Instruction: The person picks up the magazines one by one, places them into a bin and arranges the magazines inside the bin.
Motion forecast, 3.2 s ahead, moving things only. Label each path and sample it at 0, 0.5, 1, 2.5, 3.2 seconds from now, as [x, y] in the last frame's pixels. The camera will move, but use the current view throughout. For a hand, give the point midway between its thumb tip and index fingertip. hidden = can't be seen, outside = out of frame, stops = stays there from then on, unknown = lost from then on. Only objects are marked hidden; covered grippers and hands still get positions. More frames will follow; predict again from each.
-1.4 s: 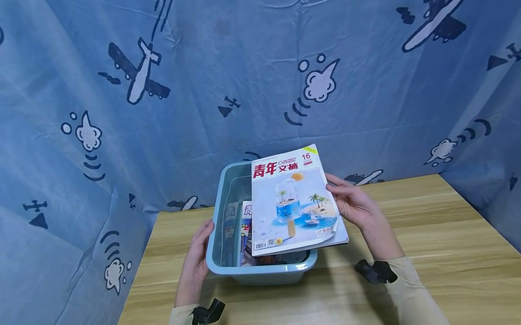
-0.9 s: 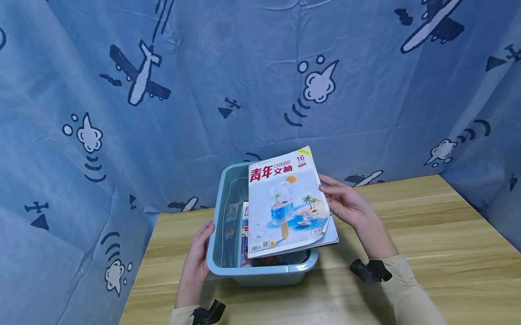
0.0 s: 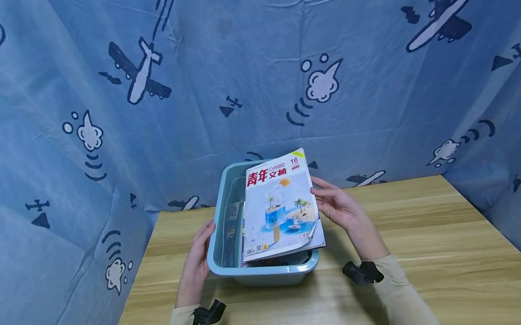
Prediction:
magazine with popsicle beach cover: [282, 207] [278, 209] [275, 210] [270, 217] [272, 235]
right hand: [320, 183] [317, 184] [313, 185] [299, 185] [311, 186]

